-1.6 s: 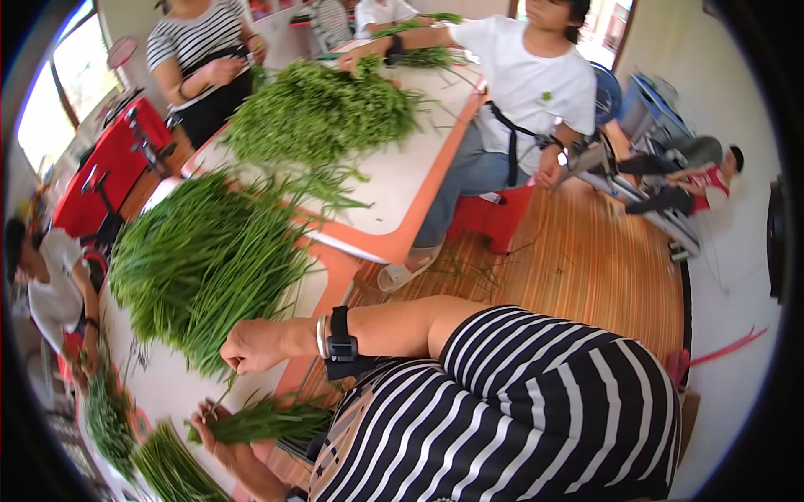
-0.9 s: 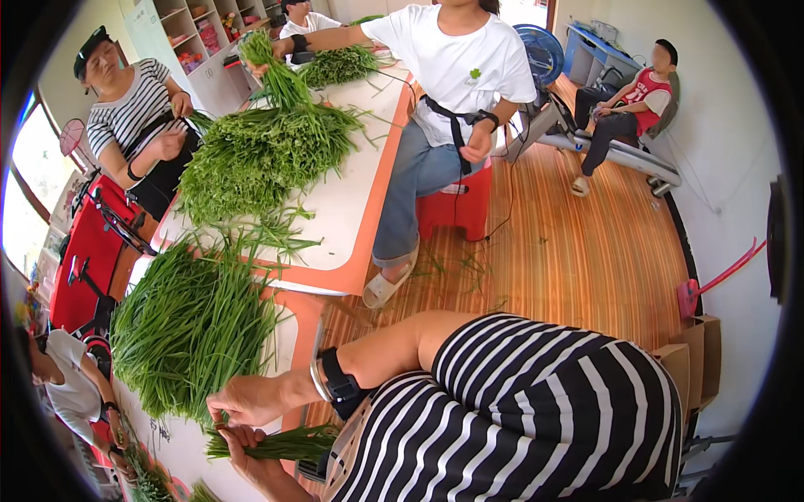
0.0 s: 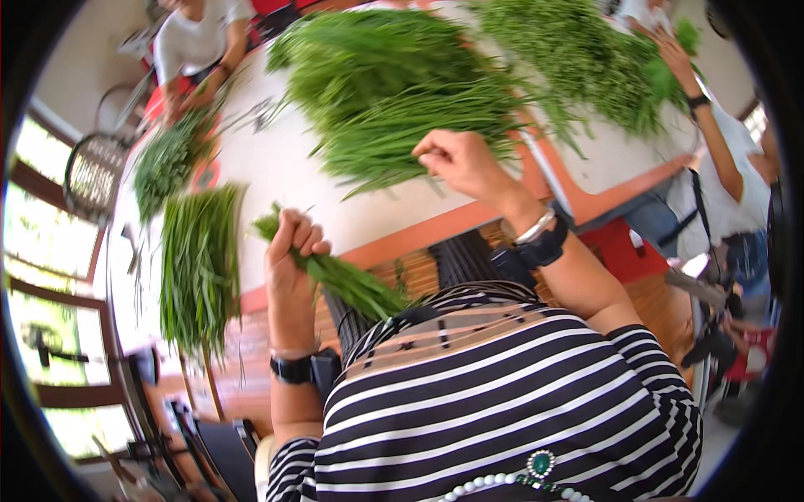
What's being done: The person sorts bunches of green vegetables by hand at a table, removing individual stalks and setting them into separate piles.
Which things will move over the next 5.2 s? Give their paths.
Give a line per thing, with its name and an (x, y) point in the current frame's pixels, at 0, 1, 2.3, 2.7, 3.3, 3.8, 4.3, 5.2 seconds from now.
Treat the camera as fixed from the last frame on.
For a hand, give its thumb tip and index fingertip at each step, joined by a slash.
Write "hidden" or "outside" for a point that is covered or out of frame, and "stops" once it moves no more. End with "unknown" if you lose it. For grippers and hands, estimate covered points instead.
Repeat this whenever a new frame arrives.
bunch of green chives: (334, 272) (257, 303) (339, 236) (347, 239) (354, 237) (351, 238) (353, 236) (346, 236)
left hand: (282, 210)/(294, 218) (185, 256)/(198, 253) (289, 194)/(297, 194) (296, 194)/(309, 194) (318, 187)/(327, 182) (314, 190)/(324, 185) (322, 184)/(330, 182) (303, 192)/(315, 198)
right hand: (422, 158)/(419, 154) (342, 150)/(349, 149) (400, 203)/(399, 197) (378, 161)/(380, 152) (392, 149)/(390, 140) (386, 152)/(374, 143) (376, 150)/(376, 146) (349, 168)/(351, 161)

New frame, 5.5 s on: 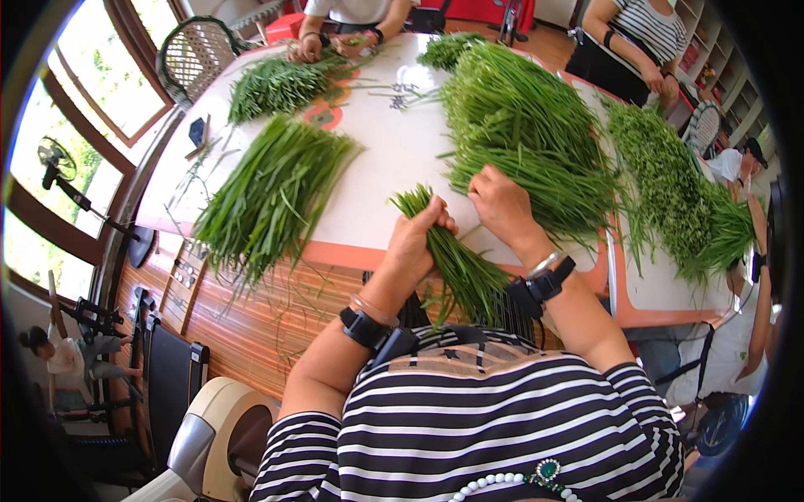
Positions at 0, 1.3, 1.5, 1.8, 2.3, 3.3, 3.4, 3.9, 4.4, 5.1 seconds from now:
bunch of green chives: (452, 255) (407, 253) (433, 256) (446, 255) (441, 255) (468, 245) (468, 246) (411, 249) (432, 255) (446, 248)
left hand: (436, 195)/(441, 206) (388, 183)/(397, 191) (429, 196)/(433, 205) (446, 188)/(450, 196) (433, 195)/(441, 204) (466, 181)/(467, 185) (462, 180)/(467, 187) (391, 175)/(397, 189) (432, 192)/(431, 203) (445, 188)/(448, 196)
right hand: (473, 195)/(477, 193) (476, 201)/(480, 198) (481, 196)/(480, 196) (477, 191)/(480, 190) (485, 193)/(488, 190) (476, 183)/(479, 180) (475, 189)/(476, 183) (502, 189)/(503, 188) (480, 184)/(486, 181) (481, 211)/(485, 211)

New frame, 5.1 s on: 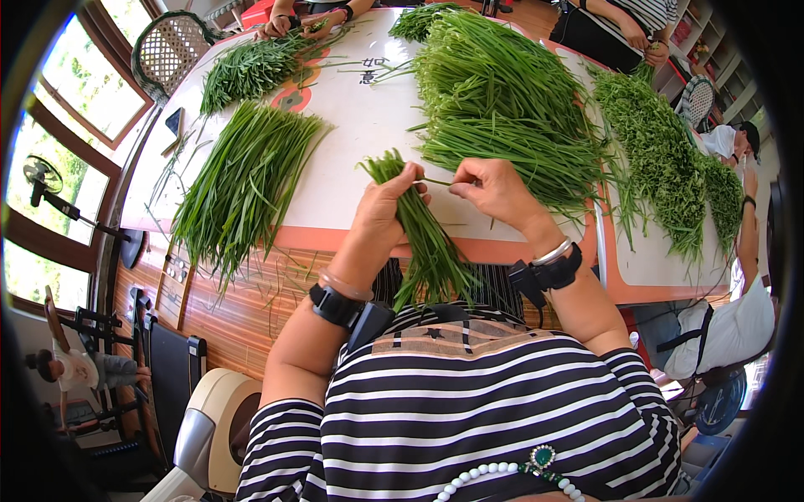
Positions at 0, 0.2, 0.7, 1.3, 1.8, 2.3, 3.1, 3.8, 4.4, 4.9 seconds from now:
bunch of green chives: (420, 226) (409, 228) (419, 225) (382, 219) (406, 240) (407, 229) (426, 228) (405, 244) (427, 242) (417, 235)
left hand: (415, 163)/(419, 171) (392, 164)/(398, 174) (415, 163)/(423, 164) (330, 150)/(344, 159) (408, 168)/(417, 174) (389, 162)/(398, 170) (417, 162)/(427, 167) (413, 173)/(418, 181) (435, 177)/(436, 185) (411, 167)/(416, 173)
right hand: (456, 185)/(460, 184) (471, 158)/(476, 158) (467, 154)/(472, 153) (489, 168)/(485, 162) (451, 174)/(457, 174) (469, 158)/(470, 156) (458, 172)/(454, 159) (484, 177)/(487, 176) (446, 184)/(449, 181) (472, 154)/(477, 152)

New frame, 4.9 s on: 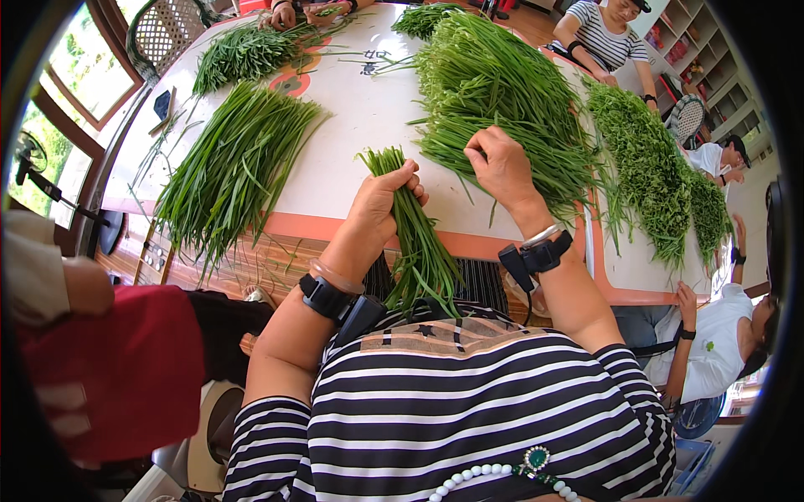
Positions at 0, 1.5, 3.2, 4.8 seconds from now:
bunch of green chives: (412, 228) (417, 227) (393, 214) (369, 266)
left hand: (410, 160)/(415, 166) (406, 161)/(406, 172) (357, 144)/(366, 151) (378, 191)/(379, 208)
right hand: (469, 152)/(474, 150) (465, 164)/(467, 161) (446, 201)/(454, 197) (456, 203)/(458, 203)

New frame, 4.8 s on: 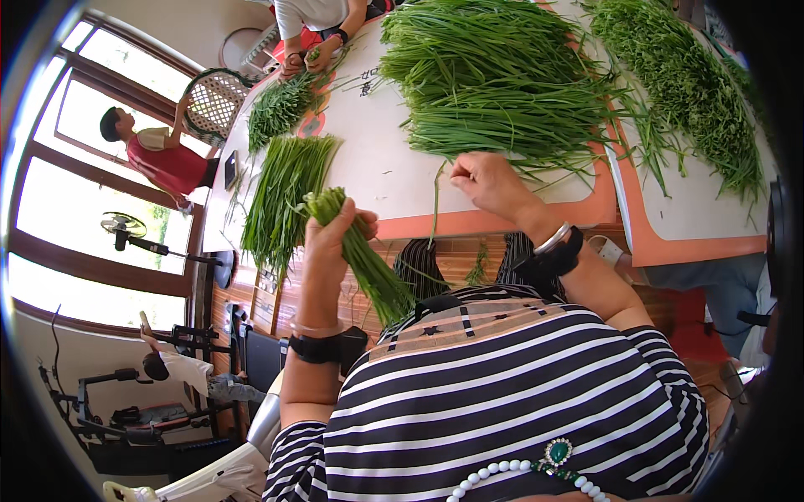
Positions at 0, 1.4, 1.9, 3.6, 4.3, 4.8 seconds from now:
bunch of green chives: (361, 256) (388, 223) (404, 230) (401, 212) stops
left hand: (351, 197)/(361, 209) (367, 171)/(380, 167) (392, 177)/(396, 179) (373, 158)/(383, 162) (385, 161)/(393, 171) (386, 161)/(392, 171)
right hand: (444, 185)/(449, 183) (427, 163)/(428, 161) (401, 178)/(394, 167) (447, 114)/(454, 111) (444, 136)/(451, 134) (440, 141)/(447, 140)

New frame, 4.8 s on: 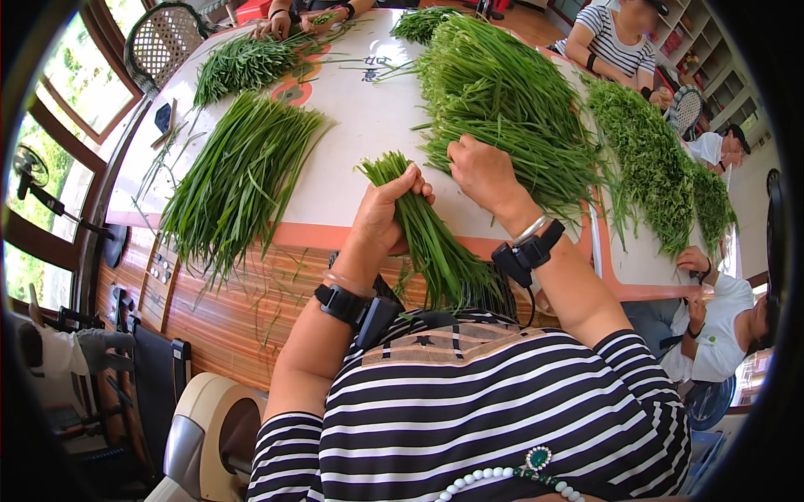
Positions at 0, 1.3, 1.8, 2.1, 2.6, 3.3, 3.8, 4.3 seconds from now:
bunch of green chives: (422, 228) (385, 234) (411, 238) (423, 231) (403, 224) (432, 233) (418, 234) (407, 233)
left hand: (413, 165)/(414, 178) (342, 157)/(352, 163) (404, 166)/(408, 173) (427, 162)/(428, 170) (369, 150)/(381, 156) (434, 165)/(439, 171) (400, 163)/(410, 167) (397, 170)/(402, 170)
right hand: (455, 160)/(462, 162) (482, 178)/(482, 173) (456, 167)/(462, 165) (459, 155)/(464, 153) (483, 173)/(481, 168) (436, 148)/(434, 141) (439, 196)/(441, 194) (466, 175)/(468, 172)

